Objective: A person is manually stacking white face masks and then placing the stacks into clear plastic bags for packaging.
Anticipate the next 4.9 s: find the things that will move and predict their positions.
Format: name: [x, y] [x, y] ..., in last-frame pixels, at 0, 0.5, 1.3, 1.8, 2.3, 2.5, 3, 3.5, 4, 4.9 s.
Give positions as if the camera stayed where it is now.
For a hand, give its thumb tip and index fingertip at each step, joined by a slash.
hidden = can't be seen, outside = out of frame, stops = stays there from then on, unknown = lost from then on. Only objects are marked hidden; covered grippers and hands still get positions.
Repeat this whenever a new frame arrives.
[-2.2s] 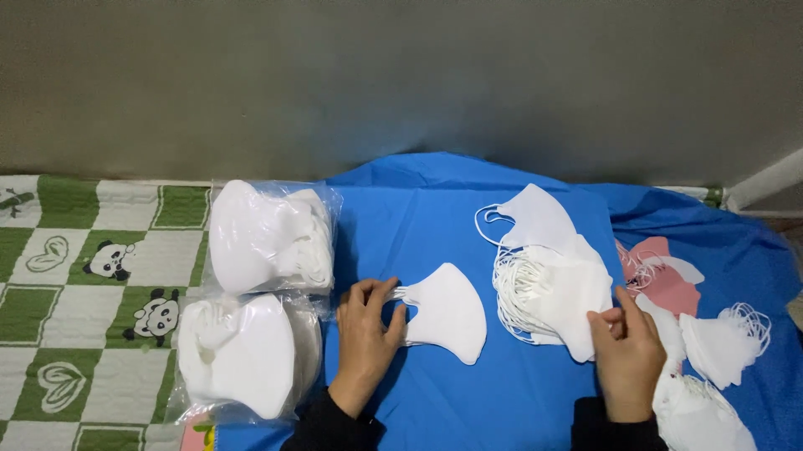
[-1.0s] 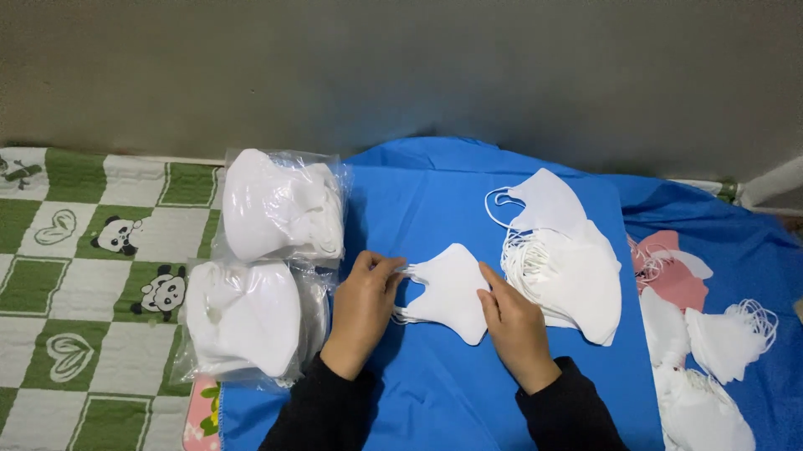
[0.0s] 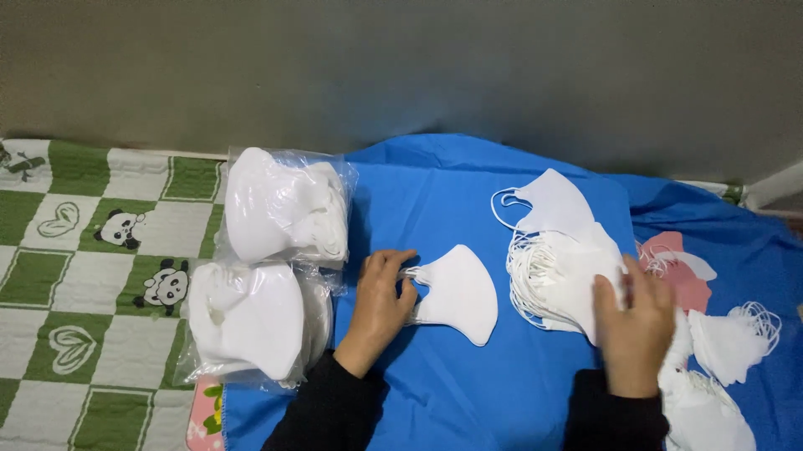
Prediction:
white face mask: [581, 283] [585, 288] [582, 289] [557, 306] [467, 293] [459, 291] [454, 289] [459, 284] [467, 288] [467, 288]
left hand: [407, 283]/[412, 255] [413, 283]/[415, 258] [416, 282]/[412, 250] [457, 303]/[447, 252] [419, 272]/[424, 261] [414, 274]/[418, 263] [407, 281]/[415, 263] [415, 279]/[421, 266] [420, 277]/[425, 259] [423, 277]/[422, 251]
right hand: [599, 283]/[627, 259] [578, 295]/[625, 273] [593, 294]/[610, 267] [592, 304]/[598, 281] [496, 289]/[495, 265] [491, 292]/[483, 267] [490, 296]/[485, 271] [451, 320]/[450, 287] [493, 312]/[496, 281] [600, 298]/[641, 279]

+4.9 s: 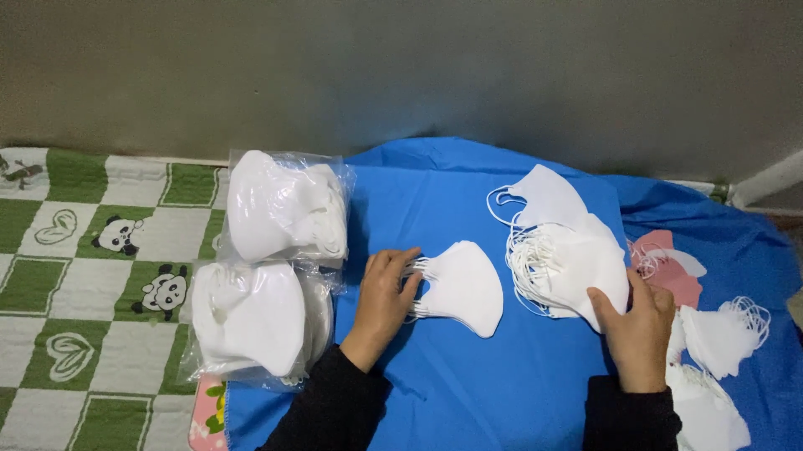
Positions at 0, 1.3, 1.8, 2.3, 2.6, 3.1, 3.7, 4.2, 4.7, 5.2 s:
white face mask: [587, 277] [483, 291] [462, 285] [468, 286] [468, 286] [468, 286] hidden hidden hidden hidden
white face mask: [548, 198] [548, 198] [548, 198] [548, 198] [548, 199] [549, 195] [463, 285] stops
left hand: [419, 277]/[417, 251] [435, 286]/[426, 243] [410, 276]/[414, 258] [413, 279]/[406, 255] [413, 276]/[403, 253] [415, 273]/[409, 246] [417, 275]/[414, 244] [407, 276]/[409, 258] [398, 285]/[411, 266] [417, 281]/[409, 253]
right hand: [592, 294]/[630, 275] [526, 296]/[519, 282] [494, 291]/[489, 268] [553, 258]/[560, 256] [578, 200]/[610, 175] [591, 204]/[593, 197] [509, 301]/[516, 256] [494, 307]/[494, 276] [494, 305]/[489, 278] [585, 295]/[625, 272]

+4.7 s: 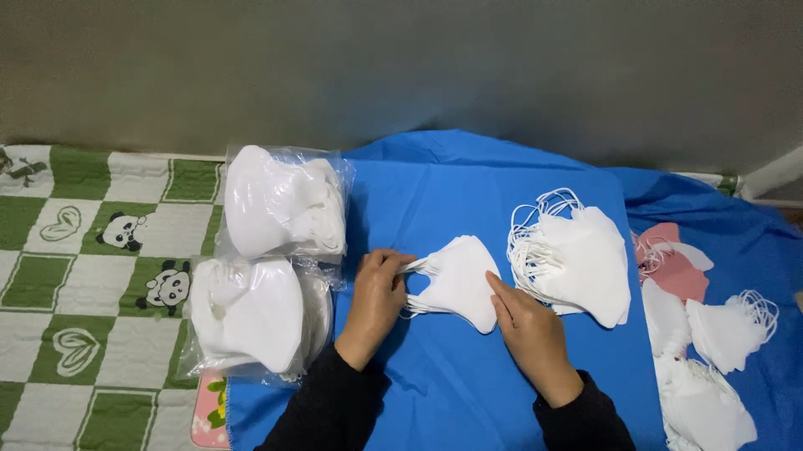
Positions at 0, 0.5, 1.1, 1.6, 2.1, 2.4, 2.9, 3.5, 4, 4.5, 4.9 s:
white face mask: [590, 264] [589, 263] [587, 265] [603, 272] [501, 298] [475, 286] [462, 288] [453, 283] stops
left hand: [398, 281]/[412, 262] [418, 277]/[409, 249] [417, 280]/[410, 252] [418, 278]/[411, 250] [452, 312]/[442, 247] [433, 289]/[438, 258] [413, 269]/[417, 257] [407, 279]/[416, 257] [412, 282]/[415, 252] stops
right hand: [495, 301]/[491, 274] [589, 291]/[630, 269] [585, 292]/[623, 269] [634, 286]/[655, 269] [542, 297]/[542, 269] [520, 283]/[522, 253] [504, 288]/[493, 262] [484, 290]/[489, 262] [522, 290]/[527, 261] [586, 293]/[628, 274] [584, 294]/[628, 271]

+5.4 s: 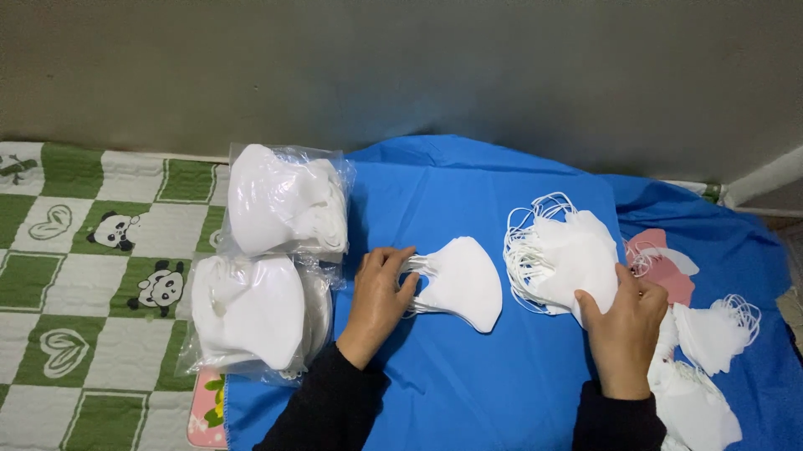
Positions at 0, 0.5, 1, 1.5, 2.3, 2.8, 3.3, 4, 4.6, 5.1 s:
white face mask: [583, 269] [591, 274] [527, 309] [493, 294] [459, 281] [455, 281] [464, 281] stops
left hand: [414, 279]/[412, 251] [414, 278]/[411, 251] [449, 300]/[443, 248] [443, 295]/[450, 264] [408, 267]/[409, 250] [407, 280]/[411, 253] [414, 276]/[407, 249] stops
right hand: [577, 295]/[622, 268] [611, 299]/[633, 263] [568, 327]/[562, 297] [530, 306]/[524, 281] [490, 286]/[492, 264] [486, 281]/[480, 262] [604, 277]/[620, 257] [568, 290]/[626, 256] [569, 289]/[609, 265] [575, 293]/[626, 246]

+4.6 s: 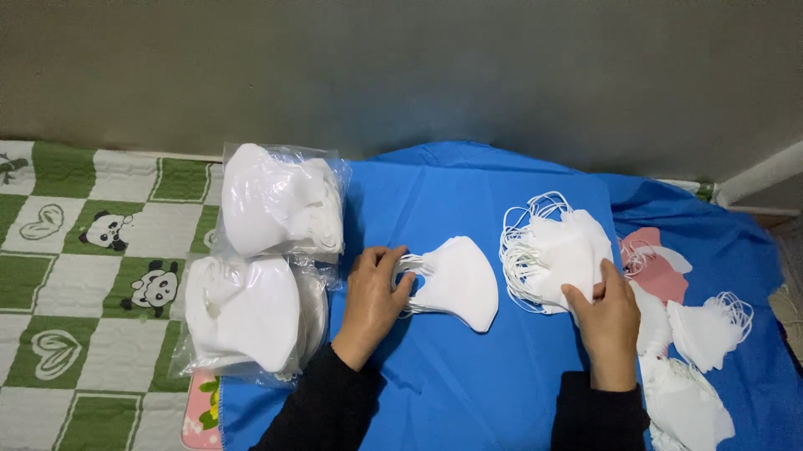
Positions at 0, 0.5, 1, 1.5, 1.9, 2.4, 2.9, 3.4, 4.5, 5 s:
white face mask: [573, 264] [569, 265] [578, 272] [525, 308] [452, 286] [443, 286] [442, 285] [445, 269] [445, 269] hidden
white face mask: hidden hidden hidden [571, 264] [571, 264] [571, 264] [571, 264] [573, 260] [498, 293] [453, 279]
left hand: [412, 277]/[403, 251] [414, 278]/[405, 251] [413, 281]/[406, 251] [450, 314]/[435, 240] [411, 268]/[417, 250] [405, 274]/[412, 257] [402, 281]/[407, 256] [413, 277]/[404, 248] [450, 309]/[445, 252] [405, 267]/[410, 253]
right hand: [566, 288]/[605, 264] [572, 292]/[623, 245] [598, 283]/[622, 262] [573, 323]/[571, 300] [514, 289]/[512, 263] [493, 289]/[492, 267] [495, 290]/[495, 268] [576, 291]/[621, 271] [537, 308]/[537, 291] [491, 288]/[489, 263]

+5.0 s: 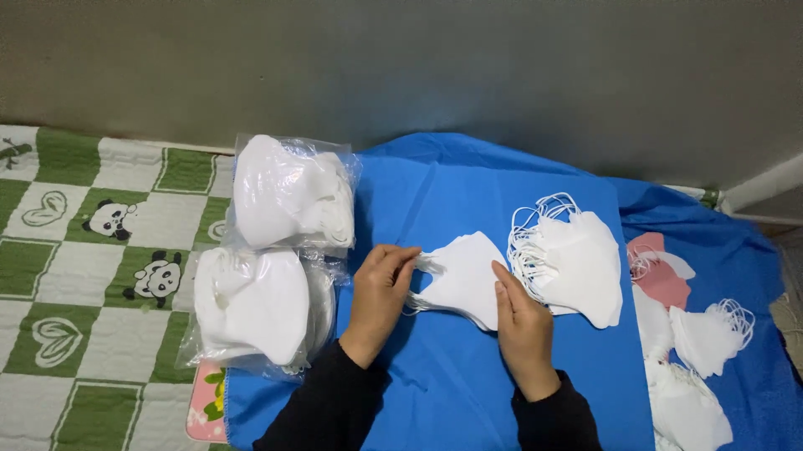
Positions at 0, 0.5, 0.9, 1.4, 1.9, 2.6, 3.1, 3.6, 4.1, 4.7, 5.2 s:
white face mask: [585, 267] [585, 267] [585, 267] [585, 267] [585, 268] [569, 292] [500, 284] [468, 282] [463, 281] [471, 281] [471, 281]
left hand: [414, 265]/[419, 251] [408, 274]/[413, 249] [409, 276]/[414, 255] [424, 274]/[415, 242] [425, 275]/[420, 244] [456, 291]/[444, 240] [428, 273]/[430, 248] [412, 274]/[419, 254] [405, 275]/[415, 257] [418, 273]/[415, 249] [411, 269]/[413, 255]
right hand: [498, 289]/[497, 264] [491, 289]/[494, 265] [495, 296]/[496, 263] [595, 299]/[628, 280] [580, 299]/[628, 277] [608, 323]/[616, 306] [527, 300]/[541, 258] [497, 296]/[494, 271] [494, 296]/[492, 272] [588, 299]/[615, 276] [585, 299]/[627, 274]

